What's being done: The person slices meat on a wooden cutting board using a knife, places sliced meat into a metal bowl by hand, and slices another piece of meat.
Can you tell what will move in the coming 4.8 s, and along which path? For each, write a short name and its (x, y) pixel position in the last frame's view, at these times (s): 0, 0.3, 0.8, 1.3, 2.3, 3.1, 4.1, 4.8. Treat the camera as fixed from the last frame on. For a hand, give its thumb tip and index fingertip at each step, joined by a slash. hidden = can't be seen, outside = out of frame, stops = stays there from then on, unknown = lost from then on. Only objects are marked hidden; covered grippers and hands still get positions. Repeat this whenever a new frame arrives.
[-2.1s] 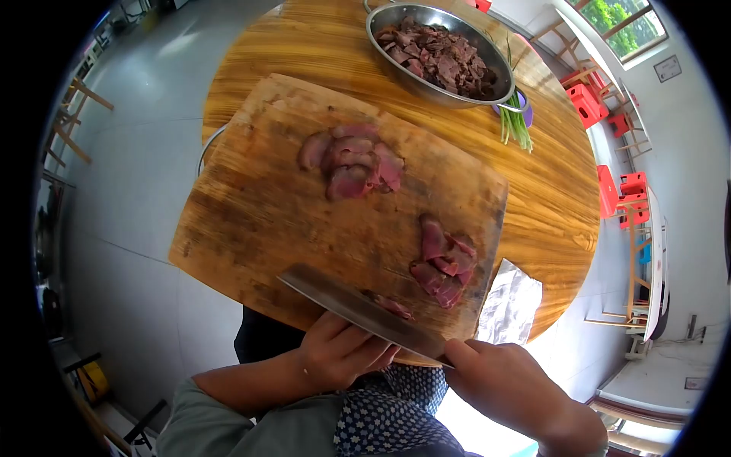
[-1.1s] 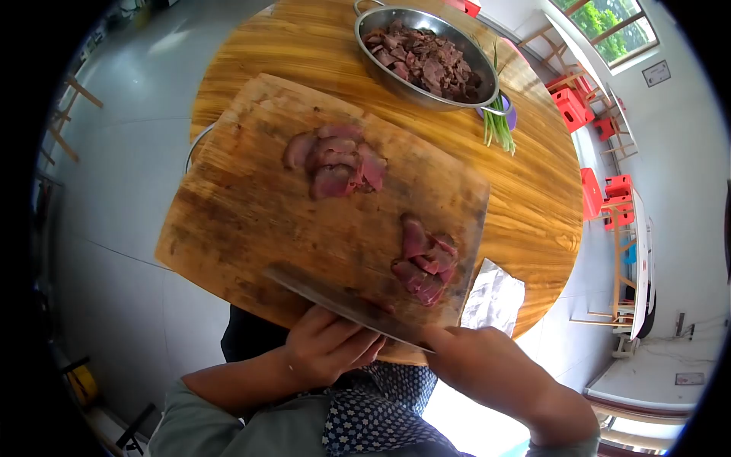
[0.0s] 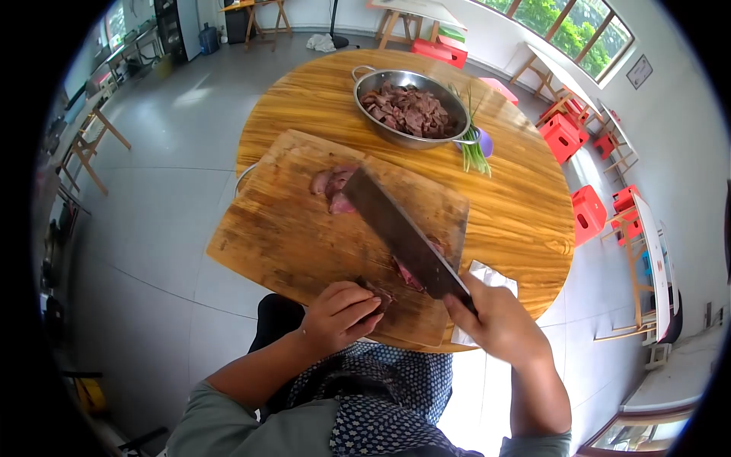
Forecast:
steel cleaver: (411, 240) (391, 296) (391, 316) (355, 298) (370, 305) (374, 301) (400, 254) (366, 306)
left hand: (377, 316)/(378, 303) (376, 316)/(379, 303) (372, 321)/(375, 306) (370, 323)/(374, 307) (371, 319)/(372, 304) (373, 315)/(375, 295) (374, 314)/(375, 302) (369, 330)/(375, 311)
right hand: (447, 302)/(449, 291) (443, 347)/(456, 343) (453, 364)/(459, 352) (425, 333)/(423, 320) (428, 339)/(433, 331) (430, 338)/(435, 330) (445, 320)/(454, 301) (437, 348)/(440, 338)

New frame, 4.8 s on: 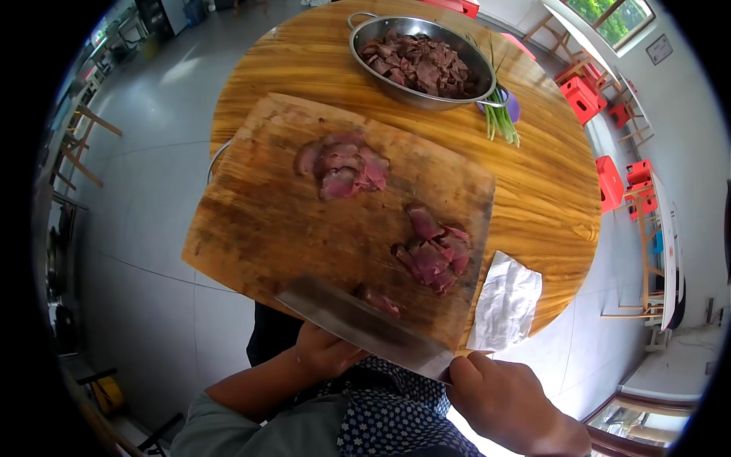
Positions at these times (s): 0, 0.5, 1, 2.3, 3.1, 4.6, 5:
steel cleaver: (371, 331) (407, 341) (390, 334) (358, 298) (516, 284) (542, 341) (542, 340)
dark chunk of meat: (377, 300) (378, 305) (376, 303) (375, 295) (371, 322) (366, 313) (366, 313)
bunch of dark red meat slices: (436, 251) (436, 251) (436, 251) (436, 251) (436, 251) (435, 236) (434, 236)
left hand: (376, 346)/(383, 328) (375, 338)/(378, 323) (377, 344)/(381, 326) (377, 332)/(379, 315) (383, 346)/(383, 328) (437, 258)/(449, 219) (436, 262)/(441, 220)
right hand: (457, 384)/(461, 373) (478, 391)/(487, 386) (452, 383)/(459, 376) (425, 352)/(435, 339) (502, 347)/(496, 345) (516, 393)/(510, 390) (515, 390)/(513, 383)

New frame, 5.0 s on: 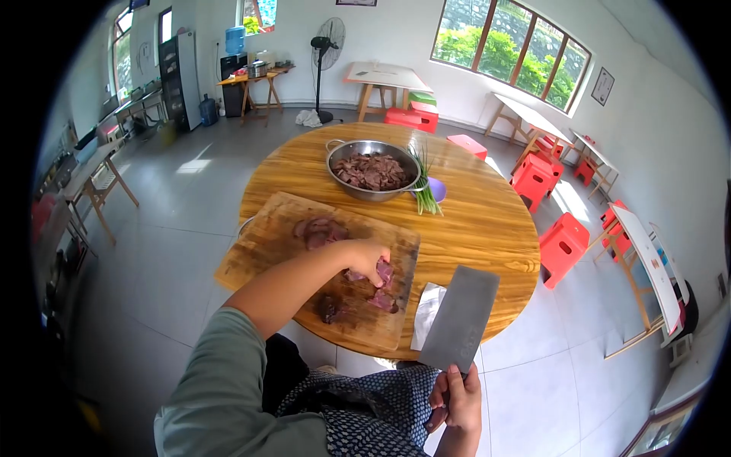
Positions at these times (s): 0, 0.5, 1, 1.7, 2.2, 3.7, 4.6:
steel cleaver: (460, 321) (467, 326) (475, 324) (469, 329) (467, 325) (447, 319) (461, 314)
bunch of dark red meat slices: (377, 272) (368, 239) (382, 169) hidden hidden hidden hidden
bunch of broad pink meat slices: (321, 232) (321, 232) (321, 232) (321, 232) (321, 232) (334, 236) (363, 153)
small bunch of meat scraps: (383, 300) (383, 300) (383, 300) (363, 283) (362, 278) hidden hidden
left hand: (378, 285)/(382, 263) (377, 250)/(377, 237) (383, 175)/(377, 155) (368, 282)/(371, 271) (355, 287)/(357, 273) (329, 253)/(331, 230) (372, 144)/(364, 144)

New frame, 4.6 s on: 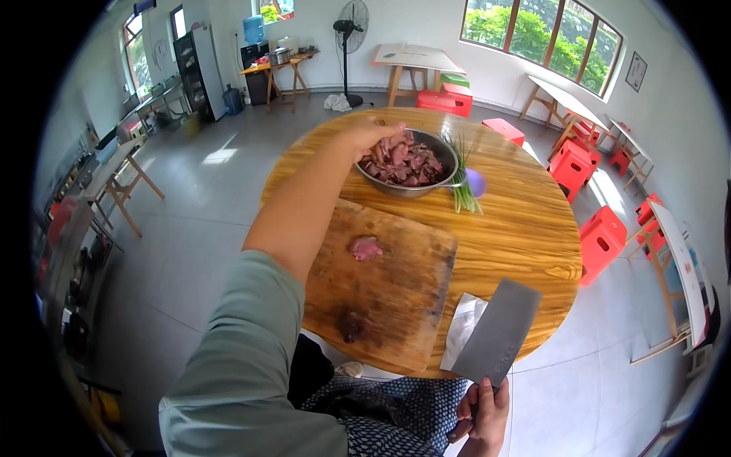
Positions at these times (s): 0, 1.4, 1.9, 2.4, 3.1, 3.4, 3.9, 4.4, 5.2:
steel cleaver: (498, 334) (501, 339) (484, 332) (406, 318) (370, 330) (383, 340) (365, 335) (374, 335) (348, 315)
dark chunk of meat: (352, 327) (352, 327) (355, 328) (366, 319) stops
single pink meat slice: (365, 248) (408, 141) hidden hidden hidden hidden hidden hidden hidden
left hand: (402, 134)/(394, 133) (404, 141)/(392, 137) (360, 338)/(355, 323) (365, 333)/(364, 322) (362, 336)/(367, 328) (361, 335)/(365, 325) (360, 341)/(366, 329) (364, 335)/(366, 322) (364, 338)/(368, 323)
right hand: (487, 380)/(484, 375) (488, 387)/(486, 382) (473, 382)/(473, 378) (429, 372)/(441, 368) (419, 378)/(425, 373) (429, 387)/(434, 381) (410, 373)/(412, 368) (416, 374)/(420, 368) (395, 358)/(400, 347)

